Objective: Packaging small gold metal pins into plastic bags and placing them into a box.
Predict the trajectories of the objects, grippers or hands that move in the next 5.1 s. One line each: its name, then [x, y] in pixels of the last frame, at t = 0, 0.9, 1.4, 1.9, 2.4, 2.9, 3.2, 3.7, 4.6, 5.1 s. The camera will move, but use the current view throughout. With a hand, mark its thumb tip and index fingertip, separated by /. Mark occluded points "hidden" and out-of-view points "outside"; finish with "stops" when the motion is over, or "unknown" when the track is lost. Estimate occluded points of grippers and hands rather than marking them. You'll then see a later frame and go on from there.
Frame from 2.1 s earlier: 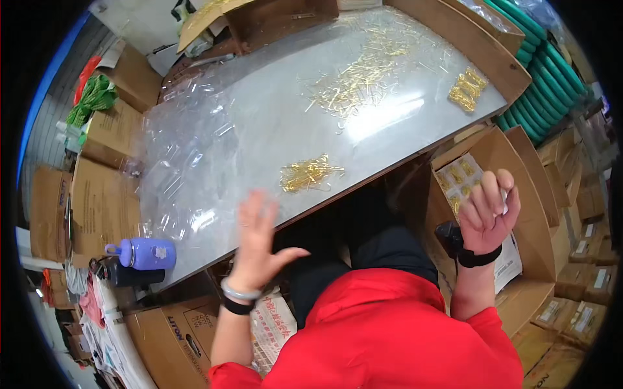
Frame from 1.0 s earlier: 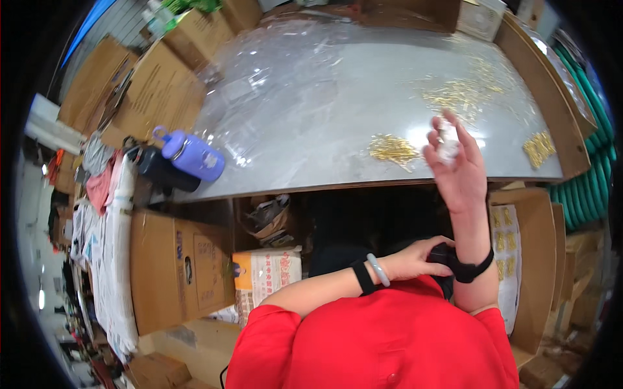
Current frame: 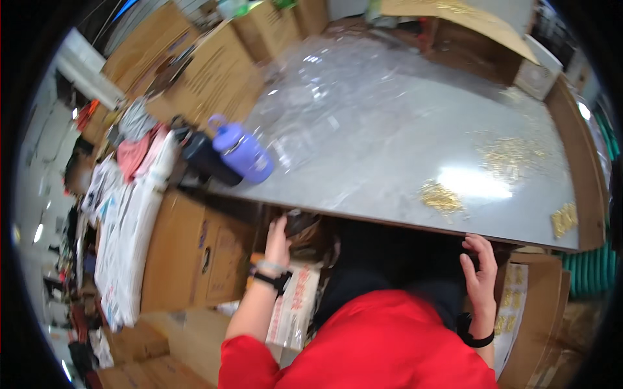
bunch of gold pins: [441, 197] [441, 196] [436, 199] [434, 196] [433, 193] [431, 190] [430, 189] [431, 189] [441, 201] [441, 198]
clear plastic blister tray: hidden hidden hidden hidden hidden hidden hidden hidden [390, 121] [398, 131]
left hand: [287, 215]/[292, 211] [434, 216]/[439, 186] [418, 203]/[423, 183] [417, 195]/[422, 174] [422, 193]/[425, 167] [426, 195]/[430, 171] [426, 194]/[431, 171] [423, 192]/[429, 171] [440, 218]/[437, 183] [441, 216]/[439, 183]
right hand: [464, 257]/[468, 241] [440, 205]/[447, 181] [434, 208]/[435, 186] [413, 187]/[425, 165] [439, 183]/[438, 166] [431, 195]/[433, 179] [432, 194]/[434, 180] [432, 196]/[433, 180] [455, 199]/[453, 178] [409, 146]/[409, 142]

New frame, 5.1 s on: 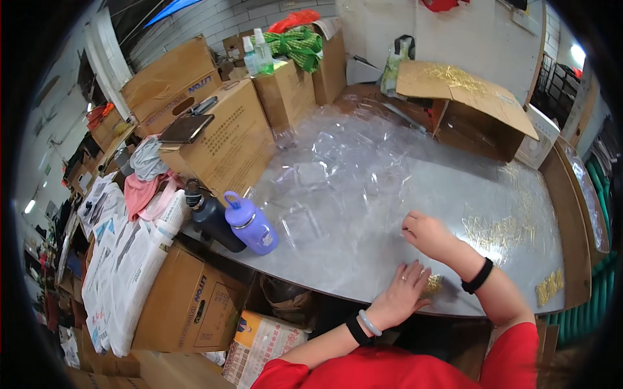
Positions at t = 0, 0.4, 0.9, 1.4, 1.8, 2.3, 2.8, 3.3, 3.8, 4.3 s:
bunch of gold pins: [430, 284] [420, 285] [407, 286] [413, 284] [414, 286] [407, 288] [386, 336] [419, 286] [425, 286] [425, 296]
clear plastic blister tray: [397, 222] [403, 243] [389, 289] [405, 281] [380, 327] [393, 326] [393, 337] [424, 287] [429, 285] [429, 292]
left hand: [428, 298]/[429, 269] [394, 260]/[391, 243] [362, 296]/[376, 289] [383, 278]/[397, 271] [366, 330]/[363, 305] [370, 309]/[384, 310] [379, 316]/[395, 312] [425, 296]/[424, 261] [422, 306]/[423, 271] [423, 308]/[425, 275]
right hand: [405, 233]/[405, 228] [406, 292]/[407, 267] [416, 298]/[415, 279] [424, 293]/[421, 279] [428, 293]/[421, 280] [420, 297]/[415, 280] [399, 340]/[390, 328] [426, 290]/[424, 277] [442, 295]/[450, 275] [439, 292]/[439, 287]

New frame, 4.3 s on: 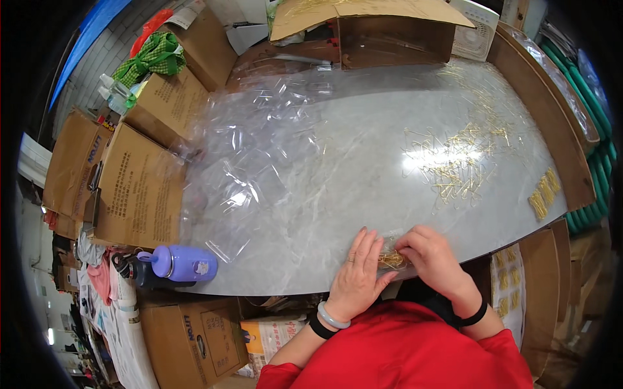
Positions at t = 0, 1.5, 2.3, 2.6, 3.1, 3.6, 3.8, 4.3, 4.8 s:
bunch of gold pins: [390, 260] [386, 257] [387, 254] [387, 250] [386, 254] [329, 233] stops
clear plastic blister tray: [390, 258] [387, 254] [387, 253] [387, 250] [386, 253] [329, 234] stops
bunch of gold pins: [451, 165] [451, 165] [451, 165] [451, 165] [451, 165] [434, 179] [429, 193] [408, 213] [407, 217]
left hand: [394, 273]/[380, 238] [391, 271]/[374, 241] [392, 270]/[376, 238] [391, 269]/[379, 239] [391, 273]/[376, 238] [341, 264]/[322, 232] [375, 287]/[373, 264] [385, 270]/[376, 251] [382, 272]/[368, 244]
right hand: [405, 251]/[402, 246] [406, 251]/[410, 242] [398, 244]/[399, 238] [395, 254]/[399, 235] [434, 222]/[438, 195] [419, 223]/[419, 186] [421, 233]/[421, 196] [387, 239]/[387, 208] [398, 241]/[395, 218]

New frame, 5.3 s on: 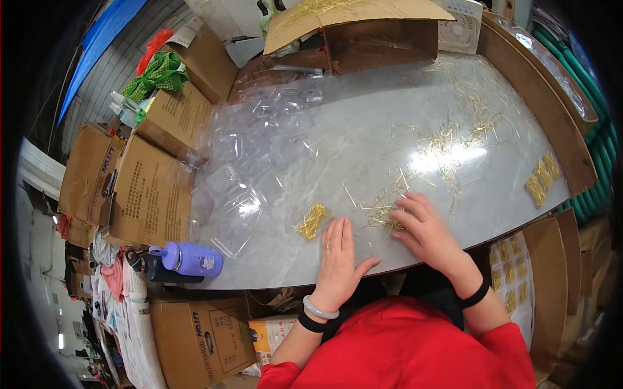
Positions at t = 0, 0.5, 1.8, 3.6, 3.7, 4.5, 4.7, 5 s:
bunch of gold pins: [312, 221] [303, 209] stops
clear plastic blister tray: [312, 222] [303, 210] stops
bunch of gold pins: [388, 214] [378, 238] [376, 238] [380, 239] [382, 239] [367, 244] [361, 246] [362, 249]
left hand: [373, 259]/[347, 219] [377, 258]/[354, 219] [385, 254]/[366, 220] [386, 259]/[371, 219] [385, 259]/[372, 221] [363, 265]/[347, 225] [348, 270]/[338, 241] [359, 259]/[360, 230]
right hand: [398, 233]/[391, 216] [400, 244]/[399, 219] [409, 236]/[396, 213] [409, 242]/[393, 226] [410, 242]/[396, 223] [387, 260]/[379, 225] [381, 260]/[367, 233] [388, 255]/[373, 243]

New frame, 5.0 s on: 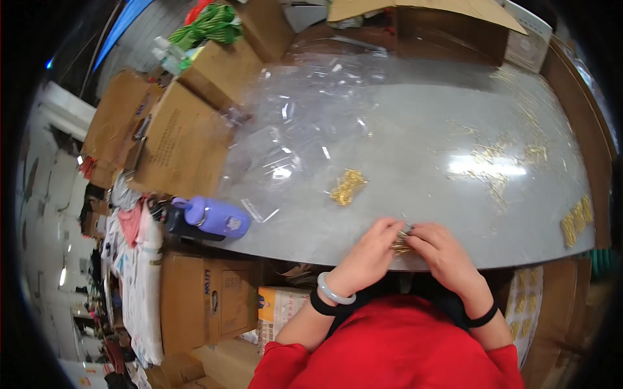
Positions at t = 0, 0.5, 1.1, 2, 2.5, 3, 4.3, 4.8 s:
bunch of gold pins: [401, 242] [424, 242] [423, 238] [416, 237] [417, 238] [416, 242] [402, 242] [409, 240]
left hand: [392, 250]/[400, 221] [417, 258]/[417, 218] [417, 260]/[418, 223] [417, 257]/[416, 217] [415, 256]/[416, 219] [409, 256]/[413, 216] [396, 256]/[396, 214] [387, 252]/[387, 246]
right hand: [422, 253]/[411, 238] [439, 257]/[440, 218] [446, 246]/[445, 228] [440, 251]/[443, 219] [436, 235]/[422, 212] [439, 249]/[432, 227] [411, 258]/[414, 226] [425, 254]/[424, 232]

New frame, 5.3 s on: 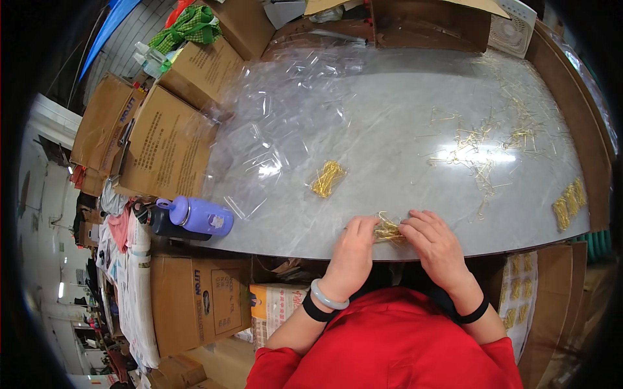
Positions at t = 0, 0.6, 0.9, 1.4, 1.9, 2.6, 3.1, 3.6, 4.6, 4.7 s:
bunch of gold pins: [386, 230] [387, 229] [391, 211] [395, 229] [406, 228] [417, 227] [413, 227] [399, 228] [387, 226] [389, 228]
left hand: [372, 236]/[376, 220] [375, 234]/[378, 214] [371, 246]/[375, 220] [390, 238]/[397, 203] [401, 245]/[402, 212] [406, 250]/[408, 215] [405, 247]/[405, 215] [390, 238]/[392, 203] [377, 239]/[379, 210] [379, 240]/[382, 211]
right hand: [417, 240]/[406, 226] [405, 237]/[400, 216] [403, 228]/[402, 208] [396, 259]/[394, 215] [414, 244]/[411, 209] [426, 252]/[424, 242] [434, 246]/[437, 206] [408, 243]/[401, 211] [412, 240]/[400, 219] [414, 240]/[401, 218]

